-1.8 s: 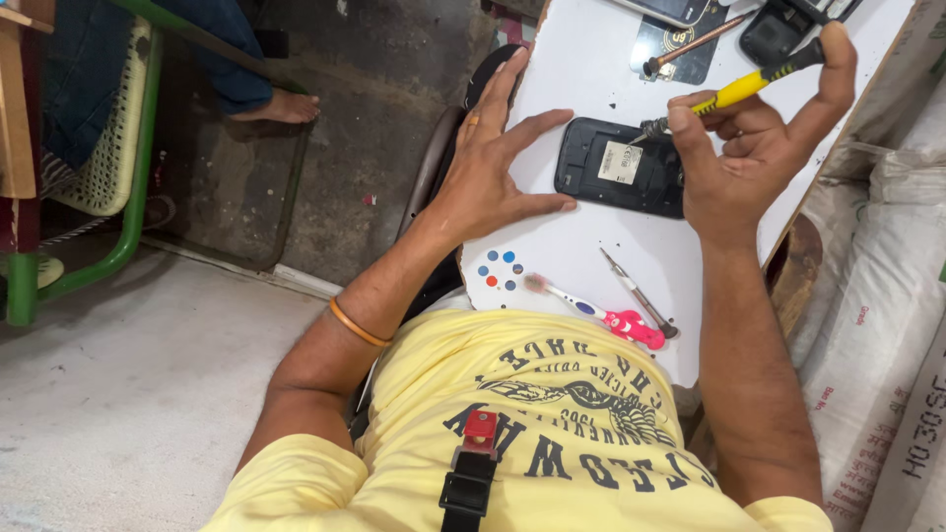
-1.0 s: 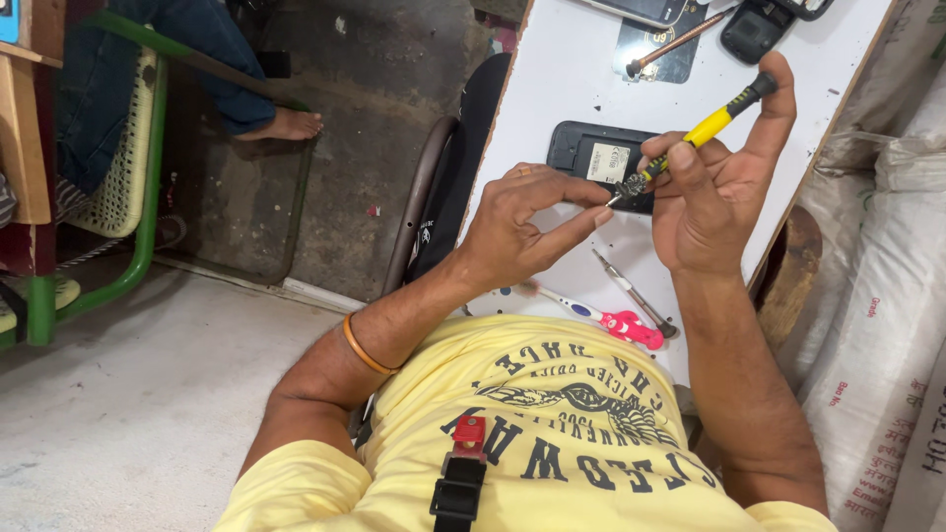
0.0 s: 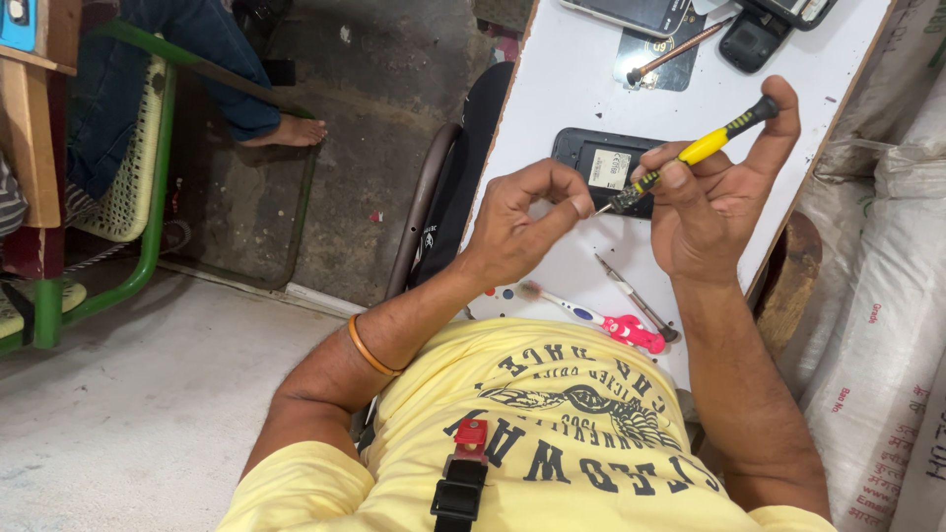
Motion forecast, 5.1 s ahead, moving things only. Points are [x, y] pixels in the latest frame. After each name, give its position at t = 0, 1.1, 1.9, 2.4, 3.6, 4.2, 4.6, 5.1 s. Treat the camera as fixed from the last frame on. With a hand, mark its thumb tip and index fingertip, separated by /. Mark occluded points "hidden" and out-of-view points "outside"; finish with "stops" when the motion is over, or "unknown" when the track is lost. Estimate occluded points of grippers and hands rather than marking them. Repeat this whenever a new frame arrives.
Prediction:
yellow and black screwdriver: [693, 154] [773, 127] [756, 133] [714, 165] [696, 169] [722, 141] [657, 143] [644, 129]
left hand: [582, 203]/[581, 204] [613, 167]/[611, 161] [574, 191]/[564, 173] [577, 181]/[579, 167] [579, 187]/[580, 177] [567, 178]/[579, 164] [502, 158]/[506, 131] [519, 180]/[516, 159]
right hand: [671, 166]/[769, 86] [750, 125]/[858, 90] [730, 134]/[848, 91] [682, 171]/[811, 127] [664, 177]/[784, 138] [693, 148]/[803, 97] [628, 155]/[716, 95] [622, 138]/[694, 77]

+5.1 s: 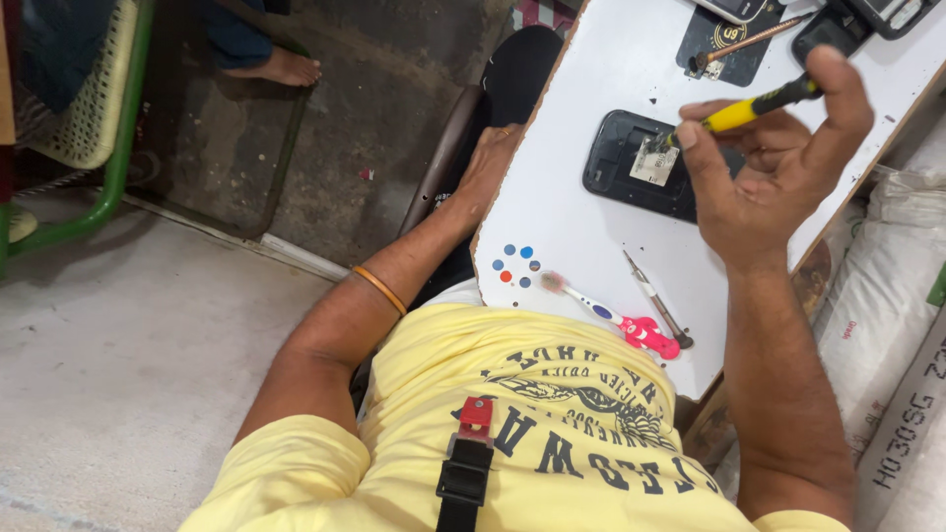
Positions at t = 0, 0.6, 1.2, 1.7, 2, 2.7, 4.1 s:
yellow and black screwdriver: [729, 118] [674, 119] [664, 123] [718, 114] [777, 148] [775, 273] [767, 277]
left hand: [542, 157]/[541, 134] [545, 159]/[539, 150] [548, 159]/[541, 147] [533, 127]/[545, 113] [540, 144]/[535, 140] [628, 288]/[621, 266] [630, 264]/[634, 255]
right hand: [694, 125]/[809, 67] [646, 123]/[736, 72] [639, 129]/[706, 96] [681, 124]/[810, 64] [734, 153]/[905, 105] [740, 261]/[902, 284] [724, 265]/[887, 290]

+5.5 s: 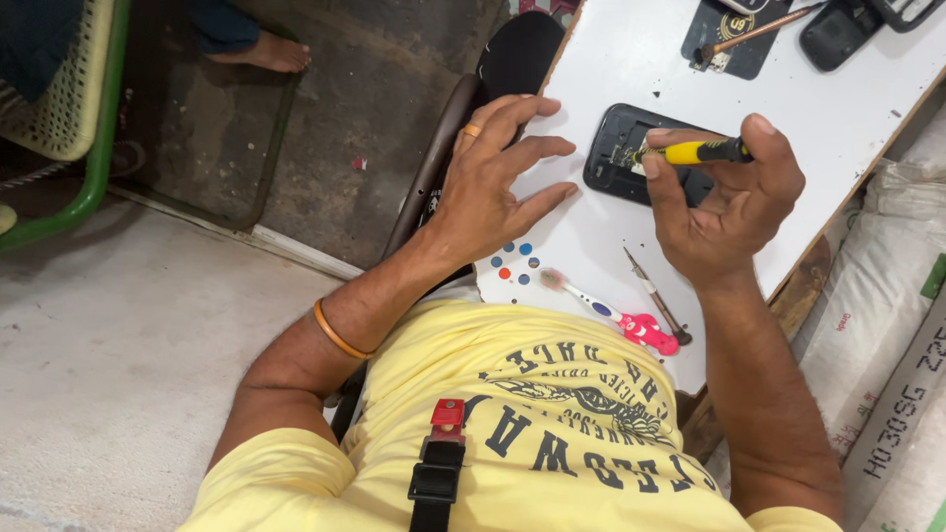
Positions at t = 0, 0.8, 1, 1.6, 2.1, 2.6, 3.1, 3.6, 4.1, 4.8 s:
yellow and black screwdriver: [683, 152] [653, 157] [652, 157] [650, 141] [645, 137] [638, 139] [641, 133] [613, 153] [613, 140] [634, 155]
left hand: [568, 193]/[566, 153] [572, 198]/[571, 169] [574, 197]/[571, 170] [573, 196]/[572, 168] [572, 194]/[570, 168] [572, 195]/[569, 168] [529, 132]/[527, 92] [454, 186]/[455, 150] [462, 186]/[463, 151] [473, 175]/[479, 141]
right hand: [655, 160]/[748, 132] [627, 158]/[701, 133] [627, 157]/[699, 134] [623, 142]/[702, 102] [618, 143]/[693, 95] [607, 145]/[685, 101] [606, 146]/[668, 118] [587, 164]/[615, 122] [588, 153]/[614, 100] [607, 162]/[648, 129]

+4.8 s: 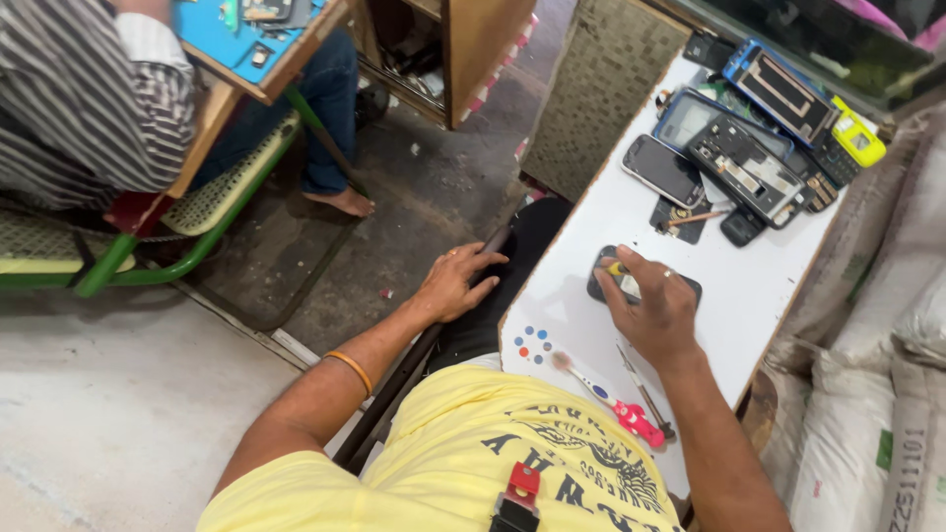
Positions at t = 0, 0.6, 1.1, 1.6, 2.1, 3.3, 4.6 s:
yellow and black screwdriver: [616, 269] [614, 268] [623, 265] [639, 253] [654, 241] [645, 258] [706, 252]
left hand: [494, 282]/[503, 259] [498, 281]/[505, 257] [496, 279]/[503, 255] [494, 278]/[501, 254] [495, 276]/[502, 252] [600, 314]/[639, 221] [615, 284]/[623, 236]
right hand: [598, 275]/[625, 249] [599, 275]/[620, 248] [611, 269]/[632, 250] [613, 259]/[624, 239] [636, 253]/[677, 217] [620, 273]/[666, 233] [690, 254]/[748, 213]

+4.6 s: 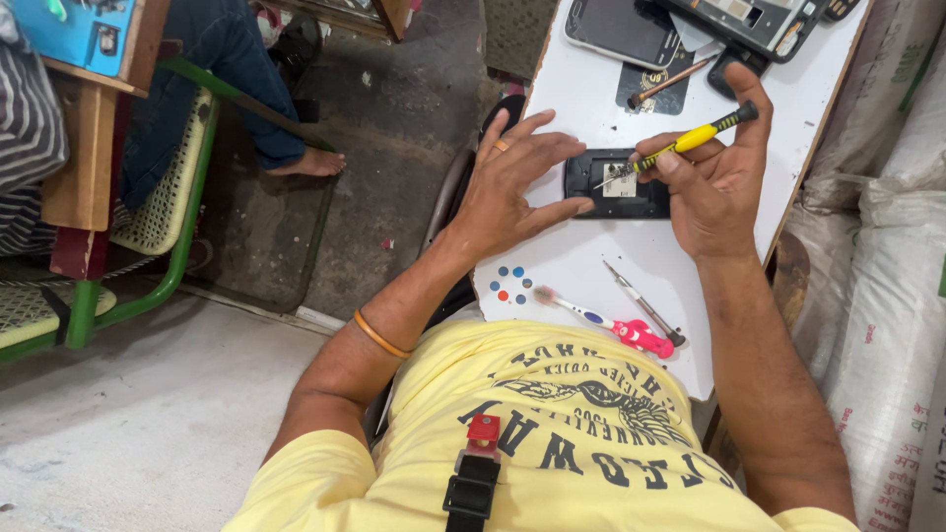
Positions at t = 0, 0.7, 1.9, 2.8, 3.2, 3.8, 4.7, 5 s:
yellow and black screwdriver: [684, 145] [660, 152] [660, 161] [671, 154] [669, 158] [679, 153] [676, 152] [697, 142]
left hand: [585, 212]/[580, 152] [580, 196]/[574, 187] [600, 181]/[610, 170] [594, 195]/[591, 177] [595, 195]/[589, 182] [597, 198]/[597, 180] [592, 198]/[592, 184] [465, 180]/[472, 171]
right hand: [663, 154]/[730, 80] [640, 166]/[695, 101] [645, 173]/[681, 125] [651, 166]/[692, 137] [648, 170]/[690, 142] [659, 165]/[700, 133] [659, 164]/[699, 133] [680, 154]/[723, 115]

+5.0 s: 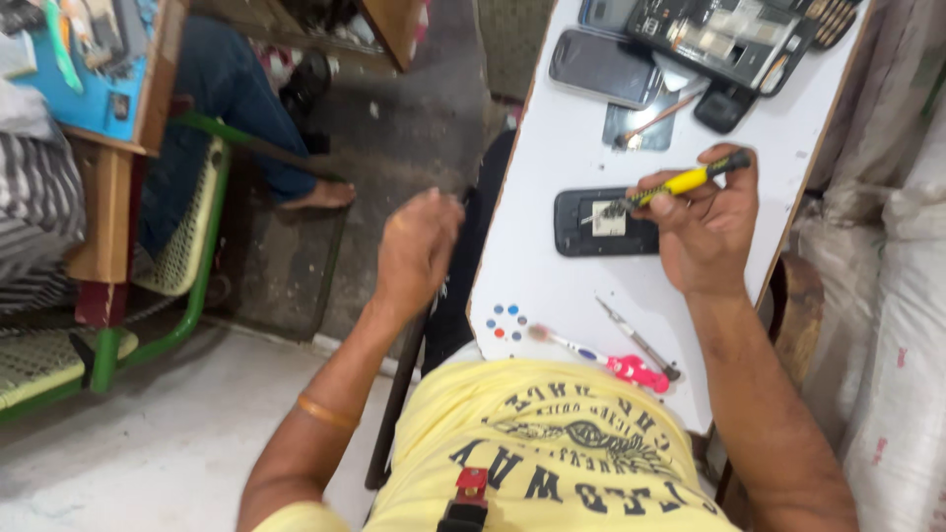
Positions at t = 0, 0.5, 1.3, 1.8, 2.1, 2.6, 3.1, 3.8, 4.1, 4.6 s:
yellow and black screwdriver: [678, 185] [672, 188] [686, 184] [673, 185] [660, 191] [654, 195] [645, 200] [665, 197] [690, 184] [692, 188]
left hand: [455, 226]/[461, 217] [523, 287]/[521, 236] [494, 274]/[497, 247] [534, 231]/[529, 213] [593, 249]/[588, 223] [582, 241]/[578, 223] [579, 234]/[582, 223] [563, 209]/[570, 219] [561, 208]/[573, 211] [539, 213]/[546, 239]
right hand: [661, 198]/[704, 157] [656, 203]/[695, 162] [673, 195]/[709, 150] [654, 198]/[697, 152] [641, 202]/[684, 161] [632, 210]/[675, 170] [623, 211]/[667, 176] [645, 207]/[692, 177] [669, 190]/[720, 163] [663, 201]/[756, 150]

